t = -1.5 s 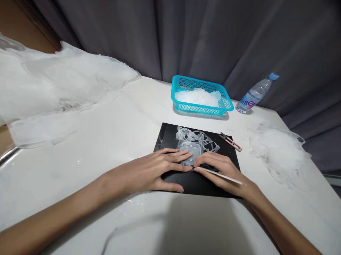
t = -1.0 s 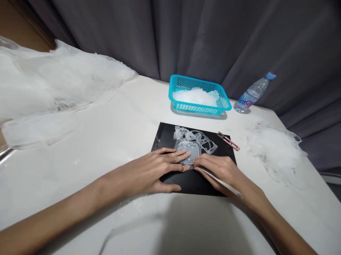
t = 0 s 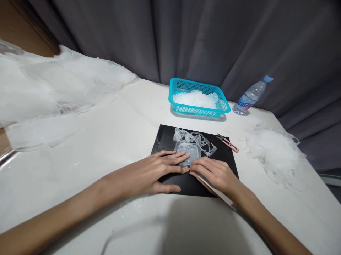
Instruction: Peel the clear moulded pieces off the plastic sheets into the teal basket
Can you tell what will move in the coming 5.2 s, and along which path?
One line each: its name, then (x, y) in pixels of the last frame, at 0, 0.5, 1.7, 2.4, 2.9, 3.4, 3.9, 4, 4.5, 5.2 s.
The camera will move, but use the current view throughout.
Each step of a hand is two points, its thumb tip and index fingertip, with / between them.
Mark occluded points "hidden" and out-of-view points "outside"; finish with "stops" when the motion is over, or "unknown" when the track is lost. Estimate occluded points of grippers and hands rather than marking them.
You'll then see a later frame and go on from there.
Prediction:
clear moulded plastic piece: (188, 155) (186, 154) (181, 159) (186, 181) (183, 164) (181, 165) (180, 167) (181, 169) (195, 186) (183, 169)
stringy clear plastic trim: (194, 141) (194, 141) (194, 141) (187, 146) (191, 142) (190, 143) (192, 145) (191, 143) (190, 146) (191, 143)
white craft knife: (214, 189) (210, 188) (226, 194) (200, 174) (218, 167) (216, 173) (218, 171) (215, 170) (201, 169) (207, 169)
left hand: (180, 192)/(193, 171) (181, 164)/(174, 169) (187, 153)/(187, 163) (185, 180)/(192, 180) (183, 152)/(180, 162) (194, 168)/(184, 161) (190, 162)/(189, 162) (190, 162)/(189, 164) (192, 186)/(193, 188) (189, 162)/(189, 166)
right hand: (193, 172)/(191, 172) (191, 170)/(185, 161) (194, 179)/(181, 173) (194, 153)/(195, 159) (202, 151)/(198, 146) (195, 158)/(193, 160) (200, 156)/(197, 158) (198, 156)/(194, 158) (198, 154)/(198, 159) (196, 158)/(200, 137)

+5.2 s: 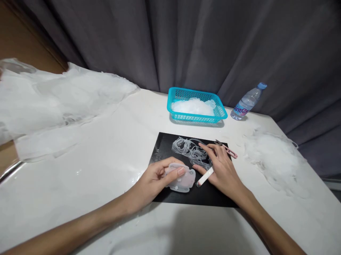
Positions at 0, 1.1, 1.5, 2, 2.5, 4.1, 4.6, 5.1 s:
clear moulded plastic piece: (181, 178) (178, 174) (180, 173) (179, 172) (179, 174) (180, 169) stops
stringy clear plastic trim: (190, 150) (191, 147) (191, 147) (191, 146) (190, 147) (211, 157) hidden hidden
white craft knife: (206, 176) (207, 167) (207, 168) (207, 169) (206, 171) (219, 173) (260, 160) (301, 148)
left hand: (186, 170)/(187, 175) (178, 156)/(188, 162) (179, 156)/(190, 162) (178, 155)/(188, 161) (178, 156)/(189, 162) (169, 146)/(187, 155) (158, 140)/(188, 152) (151, 139)/(190, 152)
right hand: (195, 165)/(198, 144) (206, 153)/(205, 154) (206, 153)/(205, 155) (206, 154)/(205, 155) (205, 154)/(204, 155) (210, 162)/(209, 154) unknown

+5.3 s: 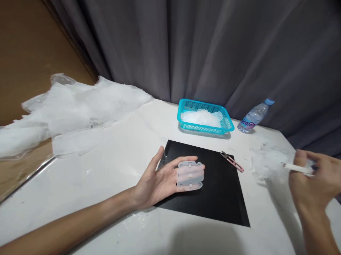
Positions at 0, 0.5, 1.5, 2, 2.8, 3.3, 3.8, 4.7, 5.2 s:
clear moulded plastic piece: (190, 175) (188, 173) (188, 169) (174, 113) hidden hidden hidden hidden hidden
white craft knife: (299, 169) (228, 182) (231, 182) (238, 181) (228, 186) (224, 194) (212, 221) (246, 219) (225, 173)
clear sheet of moulded pieces: hidden hidden hidden hidden (128, 109) (144, 150) (170, 181) stops
left hand: (164, 145)/(198, 159) (161, 144)/(197, 157) (192, 158)/(194, 154) (181, 111)/(179, 106) (135, 116)/(135, 121) (185, 173)/(188, 173) (173, 126)/(165, 131) unknown
right hand: (294, 153)/(298, 153) (226, 168)/(226, 169) (221, 167)/(221, 173) (223, 164)/(224, 170) (219, 168)/(221, 172) (214, 174)/(212, 170) (216, 193)/(194, 183) (232, 188)/(219, 191) (222, 171)/(226, 163)

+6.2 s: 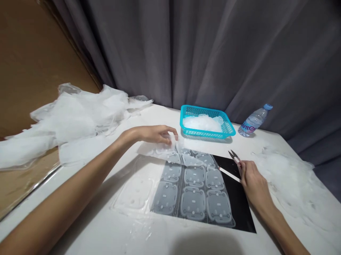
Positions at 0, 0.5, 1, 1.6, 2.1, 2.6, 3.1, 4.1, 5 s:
pink thread snips: (236, 159) (220, 146) (200, 121) (193, 122) (193, 122) (193, 123) (189, 126) (200, 125) (190, 134)
clear sheet of moulded pieces: (176, 186) (175, 184) (177, 182) stops
left hand: (172, 146)/(178, 142) (185, 135)/(187, 137) (184, 135)/(185, 134) (182, 131)/(186, 132) (183, 131)/(188, 128) (179, 129)/(176, 133) (177, 130)/(178, 134) (180, 129)/(174, 132) (187, 140)/(183, 141)
right hand: (241, 165)/(239, 167) (225, 140)/(223, 144) (202, 108)/(202, 116) (194, 113)/(194, 119) (192, 116)/(190, 121) (196, 111)/(195, 118) (191, 115)/(191, 121) (204, 111)/(197, 120) (185, 136)/(189, 142)

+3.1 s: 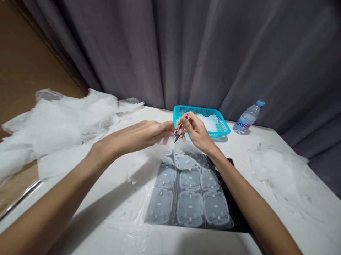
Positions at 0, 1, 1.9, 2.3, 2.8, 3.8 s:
pink thread snips: (180, 130) (192, 128) (183, 137) (183, 142) (188, 137) (215, 182)
left hand: (169, 134)/(170, 138) (172, 133)/(166, 137) (180, 144)/(176, 146) (179, 140)/(176, 143) (181, 145)/(178, 143) (171, 151)/(174, 142)
right hand: (182, 118)/(183, 124) (195, 113)/(189, 122) (178, 140)/(183, 146) (184, 145)/(183, 148) (187, 139)/(186, 141) (205, 190)/(208, 178)

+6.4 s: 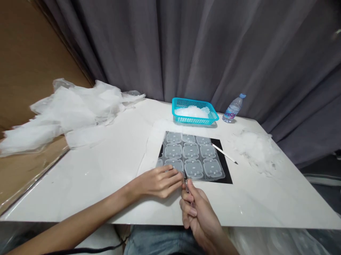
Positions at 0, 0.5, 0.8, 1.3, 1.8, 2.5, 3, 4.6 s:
pink thread snips: (188, 193) (188, 192) (187, 189) (185, 187) (185, 190) (185, 180) stops
right hand: (194, 178)/(182, 187) (191, 178)/(183, 191) (199, 175)/(185, 187) (198, 174)/(184, 187) (189, 177)/(180, 190) (189, 169)/(186, 185) (189, 167)/(185, 183) (190, 164)/(187, 183)

